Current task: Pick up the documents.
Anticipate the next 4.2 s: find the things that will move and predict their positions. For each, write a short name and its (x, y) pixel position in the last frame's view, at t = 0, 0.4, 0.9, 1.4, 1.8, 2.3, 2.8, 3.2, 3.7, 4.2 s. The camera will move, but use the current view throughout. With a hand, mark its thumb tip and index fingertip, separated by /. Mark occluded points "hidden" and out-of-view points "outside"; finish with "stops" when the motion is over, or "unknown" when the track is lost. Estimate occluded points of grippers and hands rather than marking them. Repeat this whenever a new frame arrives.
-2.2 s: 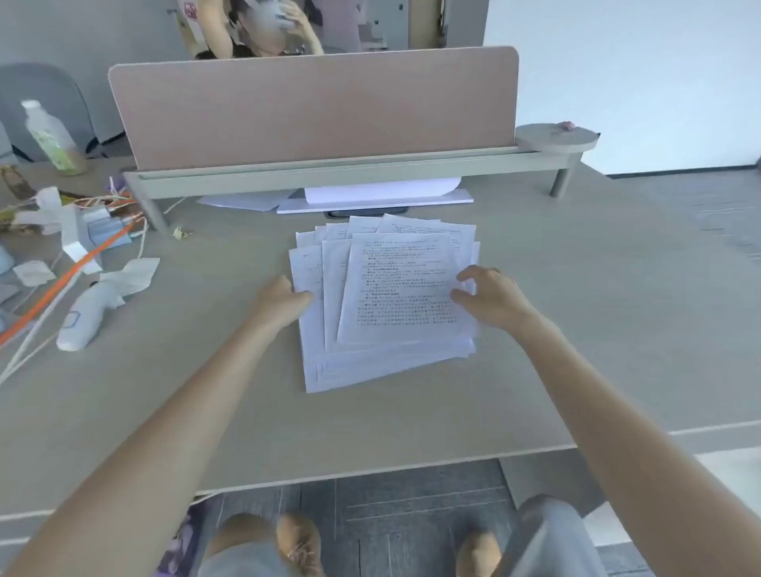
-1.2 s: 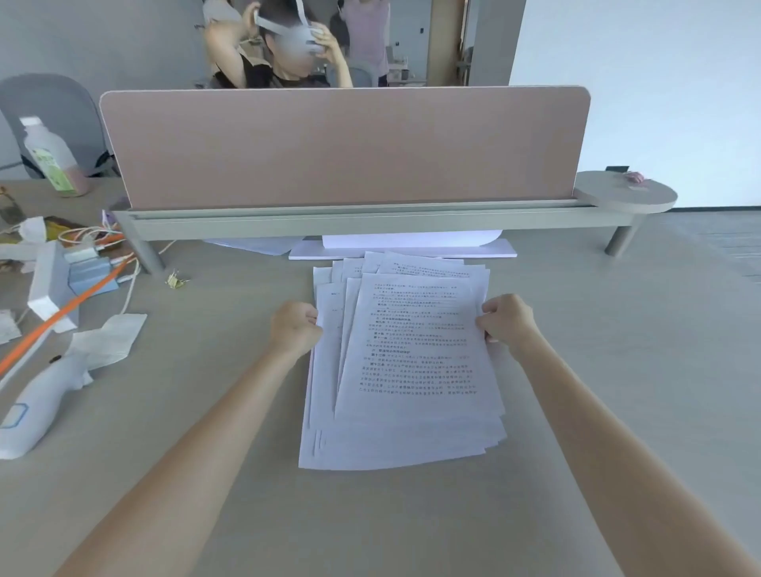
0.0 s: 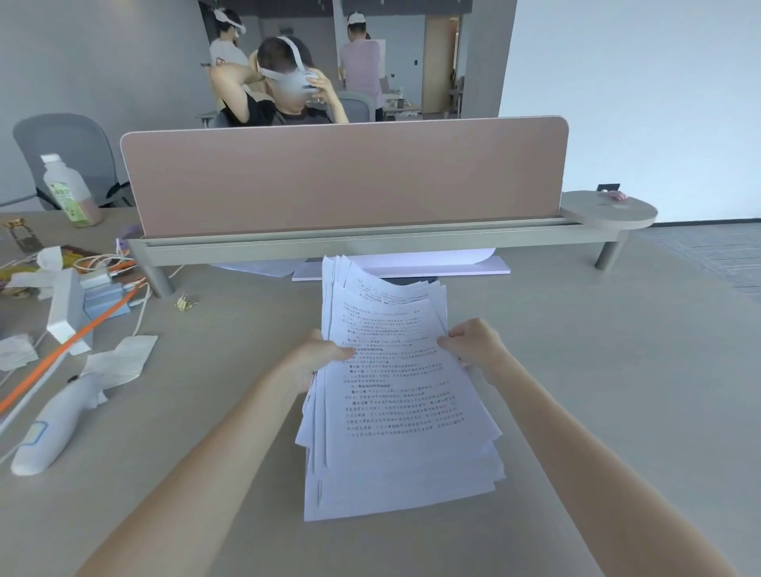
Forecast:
stack of printed documents: (398, 383) (392, 331) (395, 252) (404, 283) (401, 297) (400, 305) (402, 303) (400, 301) (408, 303) (416, 297)
left hand: (365, 348)/(337, 333) (351, 304)/(338, 283) (349, 243)/(340, 224) (357, 255)/(352, 241) (348, 254)/(349, 246) (348, 251)/(351, 243) (341, 238)/(353, 243) (372, 307)/(370, 291) (372, 309)/(371, 293) (383, 305)/(381, 301)
right hand: (447, 344)/(463, 345) (443, 309)/(434, 295) (461, 238)/(459, 215) (466, 196)/(481, 181) (455, 200)/(475, 124) (455, 210)/(442, 187) (452, 247)/(471, 209) (437, 299)/(445, 281) (452, 273)/(460, 257) (457, 281)/(462, 268)

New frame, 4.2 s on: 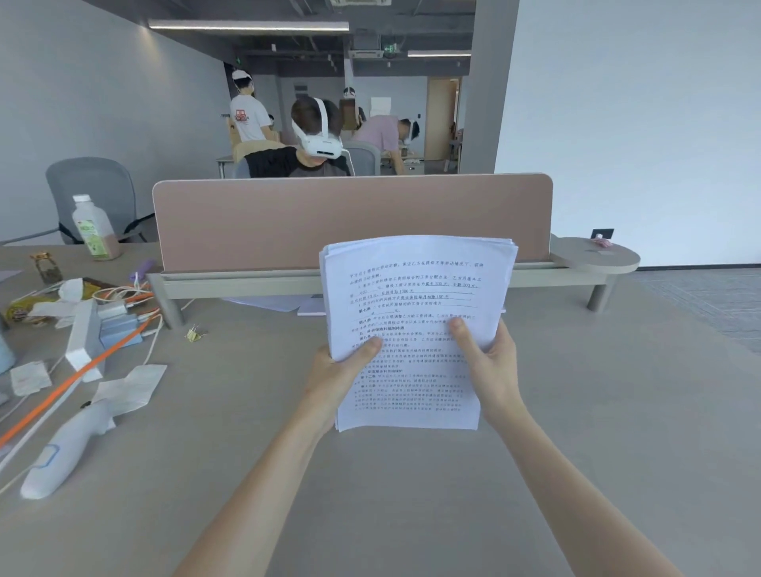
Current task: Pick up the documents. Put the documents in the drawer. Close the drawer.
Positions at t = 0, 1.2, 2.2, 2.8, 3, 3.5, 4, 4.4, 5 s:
stack of printed documents: (414, 333) (441, 380) outside outside outside outside outside outside outside
left hand: (383, 341)/(381, 337) (399, 356)/(412, 364) outside outside outside outside outside outside outside
right hand: (451, 319)/(456, 308) (494, 378)/(490, 373) outside unknown

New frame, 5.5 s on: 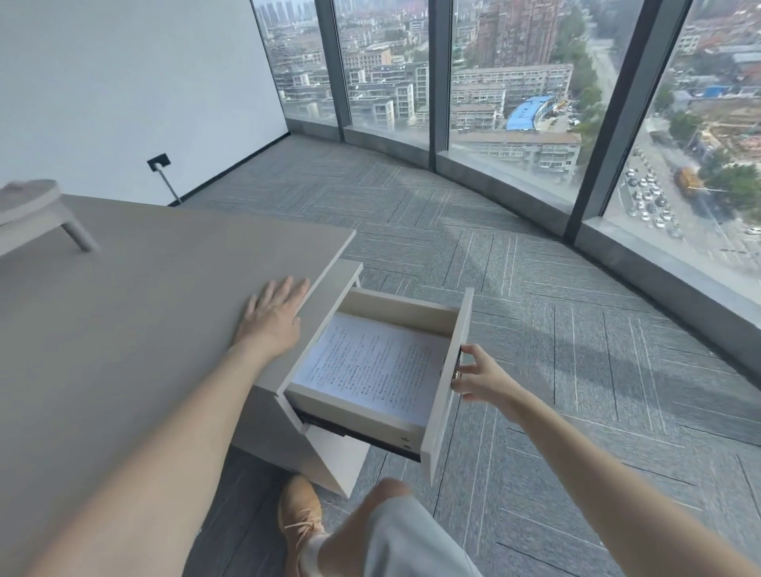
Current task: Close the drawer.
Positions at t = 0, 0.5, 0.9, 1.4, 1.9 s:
light grey desk drawer: (380, 371) (353, 362) (330, 355) (313, 345) (309, 344)
right hand: (452, 387)/(457, 352) (404, 371)/(412, 340) (368, 362)/(378, 335) (331, 350)/(347, 325) (322, 349)/(338, 330)

